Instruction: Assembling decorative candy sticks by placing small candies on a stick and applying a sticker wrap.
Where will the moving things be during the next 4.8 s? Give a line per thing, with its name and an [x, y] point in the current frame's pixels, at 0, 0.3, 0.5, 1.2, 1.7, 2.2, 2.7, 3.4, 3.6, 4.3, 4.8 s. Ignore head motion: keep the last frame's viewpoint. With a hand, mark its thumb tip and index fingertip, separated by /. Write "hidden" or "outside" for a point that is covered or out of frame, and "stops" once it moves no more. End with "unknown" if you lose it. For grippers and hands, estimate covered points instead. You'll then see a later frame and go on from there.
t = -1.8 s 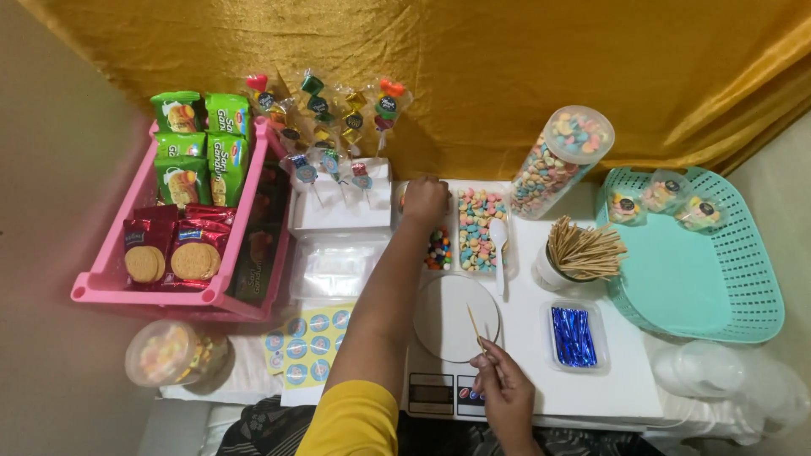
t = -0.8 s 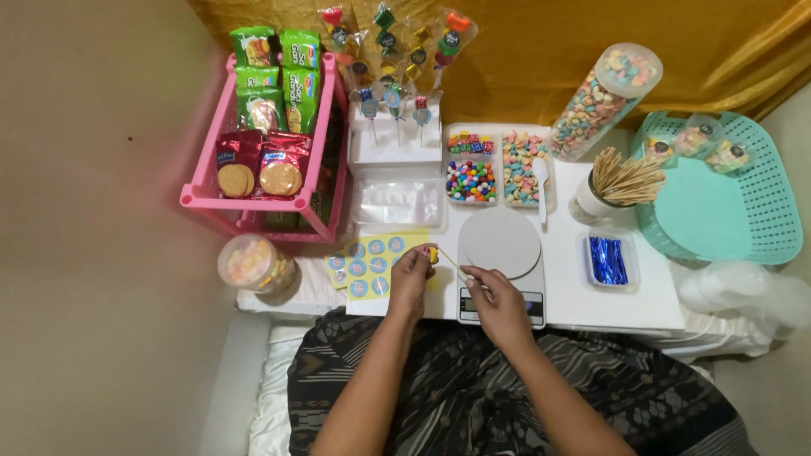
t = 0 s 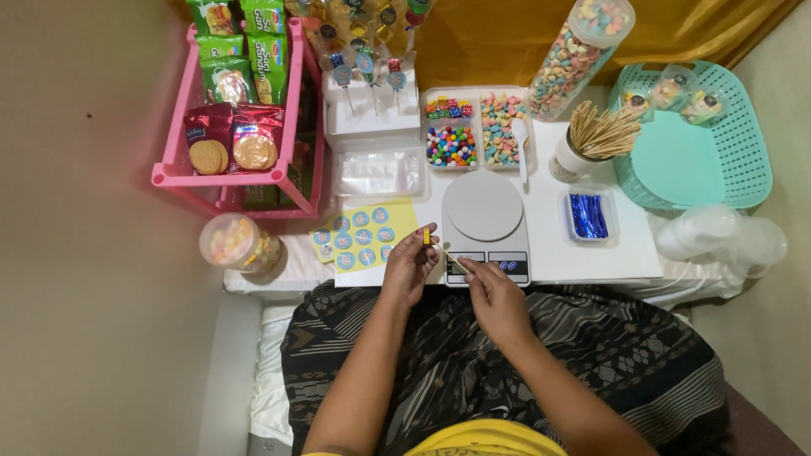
yellow dice-shaped candy: [427, 236] [431, 237] [435, 235] [434, 238] [441, 241] [449, 245] [459, 255] stops
left hand: [420, 233]/[431, 226] [424, 233]/[432, 226] [427, 234]/[433, 223] [426, 234]/[435, 228] [436, 238]/[421, 218] [445, 245]/[445, 242] [458, 254]/[455, 255] [459, 252]/[456, 255] stops

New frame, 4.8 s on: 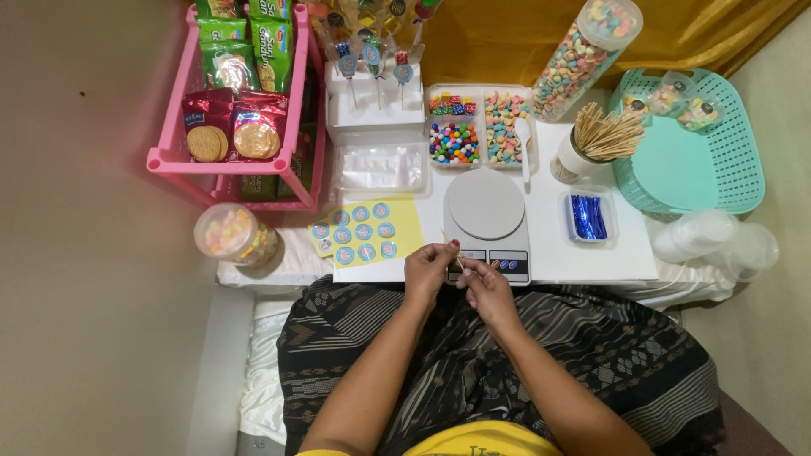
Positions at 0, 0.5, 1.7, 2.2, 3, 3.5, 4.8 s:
thin wooden stick: [460, 263] [458, 255] [487, 231] [485, 230] [464, 255] [466, 259] [472, 258]
yellow dice-shaped candy: [455, 250] [417, 207] [457, 103] hidden hidden hidden hidden
red dice-shaped candy: hidden hidden hidden [462, 115] [444, 223] [450, 228] [463, 237]
left hand: [458, 244]/[455, 252] [413, 200]/[417, 211] [457, 107]/[452, 99] [461, 121]/[457, 108] [441, 225]/[440, 222] [455, 229]/[445, 222] [466, 242]/[462, 245]
right hand: [468, 273]/[459, 261] [474, 273]/[465, 262] [496, 252]/[489, 241] [494, 253]/[487, 240] [476, 274]/[469, 260] [478, 277]/[469, 262] [478, 270]/[470, 255]

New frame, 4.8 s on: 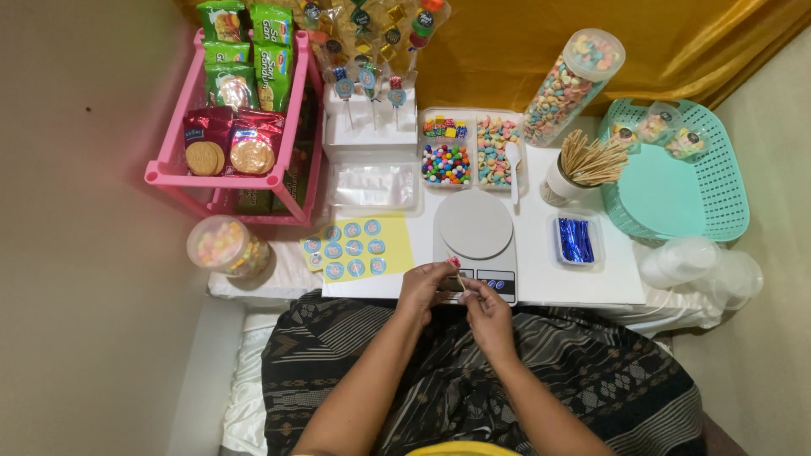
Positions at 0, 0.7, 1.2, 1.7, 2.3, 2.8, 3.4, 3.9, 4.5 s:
thin wooden stick: [463, 284] [463, 280] [465, 266] [470, 254] [481, 255] [481, 256] [468, 263] [454, 283] [454, 288]
red dice-shaped candy: [454, 262] [458, 263] [462, 260] [469, 251] [480, 252] [479, 254] [467, 259] [451, 278] [450, 282]
blue dice-shaped candy: hidden hidden hidden hidden hidden hidden [435, 212] [430, 252] [437, 257]
left hand: [457, 268]/[453, 270] [461, 265]/[458, 268] [464, 265]/[463, 266] [449, 233]/[451, 235] [448, 136]/[452, 132] [454, 130]/[454, 121] [434, 216]/[434, 214] [425, 255]/[433, 244] [433, 260]/[432, 239]
right hand: [468, 296]/[461, 281] [468, 288]/[462, 276] [473, 284]/[469, 272] [478, 275]/[473, 261] [487, 275]/[483, 261] [487, 277]/[481, 264] [479, 284]/[472, 269] [465, 301]/[458, 286] [465, 305]/[456, 292]

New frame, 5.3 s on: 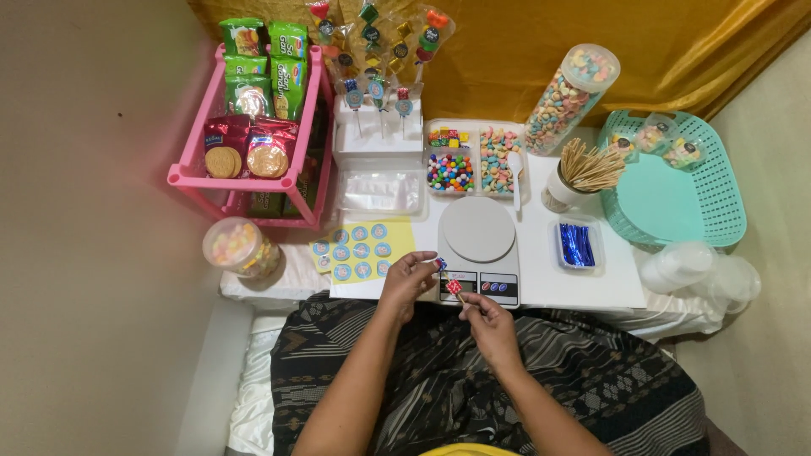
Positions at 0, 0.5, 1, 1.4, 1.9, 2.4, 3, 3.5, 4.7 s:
left hand: [438, 265]/[432, 256] [442, 265]/[433, 252] [446, 269]/[438, 259] [442, 264]/[438, 262] [446, 271]/[443, 269] [453, 274]/[448, 272] [450, 272]/[449, 272] [452, 272]/[452, 272] [457, 272]/[450, 264]
right hand: [467, 309]/[461, 295] [467, 309]/[460, 296] [466, 309]/[460, 295] [466, 307]/[461, 293] [467, 304]/[461, 291] [465, 297]/[462, 292] [466, 292]/[461, 288] [466, 289]/[462, 286] [460, 285]/[461, 282]

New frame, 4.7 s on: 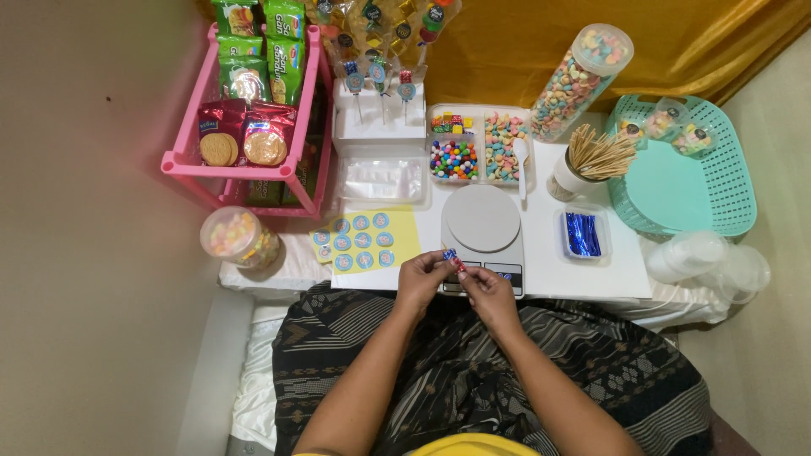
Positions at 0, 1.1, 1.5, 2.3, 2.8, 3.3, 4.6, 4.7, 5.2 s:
thin wooden stick: [460, 269] [460, 259] [498, 217] [499, 215] [497, 215] [496, 215] [462, 234] [459, 241] [452, 258]
red dice-shaped candy: [459, 266] [459, 258] [497, 215] [499, 213] [496, 214] [497, 214] [462, 234] [459, 239] [453, 260]
blue dice-shaped candy: [450, 255] [454, 249] [492, 205] [494, 204] [492, 204] [492, 205] [456, 222] [455, 229] [449, 248]
left hand: [458, 263]/[451, 254] [455, 259]/[448, 245] [445, 241]/[446, 233] [456, 131]/[452, 130] [458, 124]/[457, 127] [458, 126]/[456, 125] [440, 229]/[435, 222] [436, 230]/[430, 224] [432, 231]/[428, 227]
right hand: [461, 276]/[462, 273] [462, 261]/[460, 256] [503, 221]/[498, 216] [503, 216]/[498, 215] [502, 217]/[496, 216] [502, 217]/[496, 216] [466, 239]/[463, 235] [462, 244]/[461, 241] [457, 265]/[458, 260]

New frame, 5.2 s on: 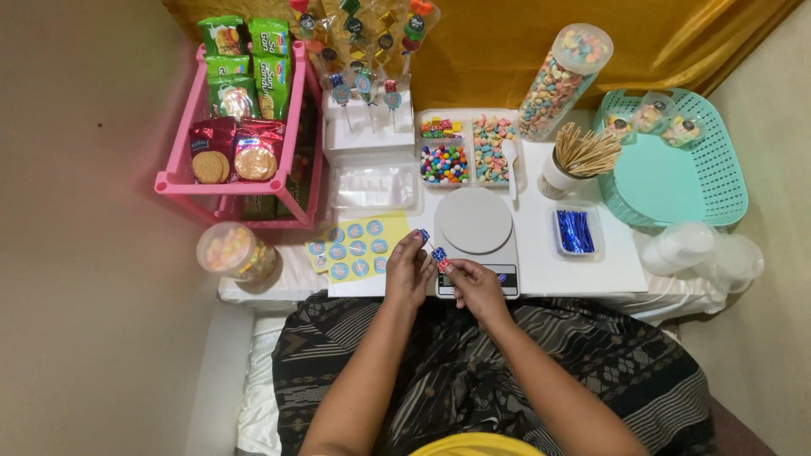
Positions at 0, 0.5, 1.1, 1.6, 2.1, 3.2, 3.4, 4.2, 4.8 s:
blue dice-shaped candy: [423, 236] [428, 240] [432, 243] [439, 246] [441, 246] [442, 248] [442, 248] [441, 246] [440, 241]
left hand: [421, 238]/[418, 234] [427, 241]/[422, 238] [432, 246]/[427, 242] [445, 256]/[440, 246] [444, 253]/[439, 244] [442, 249]/[439, 244] [442, 250]/[439, 245] [438, 245]/[439, 241] [438, 243]/[438, 239]

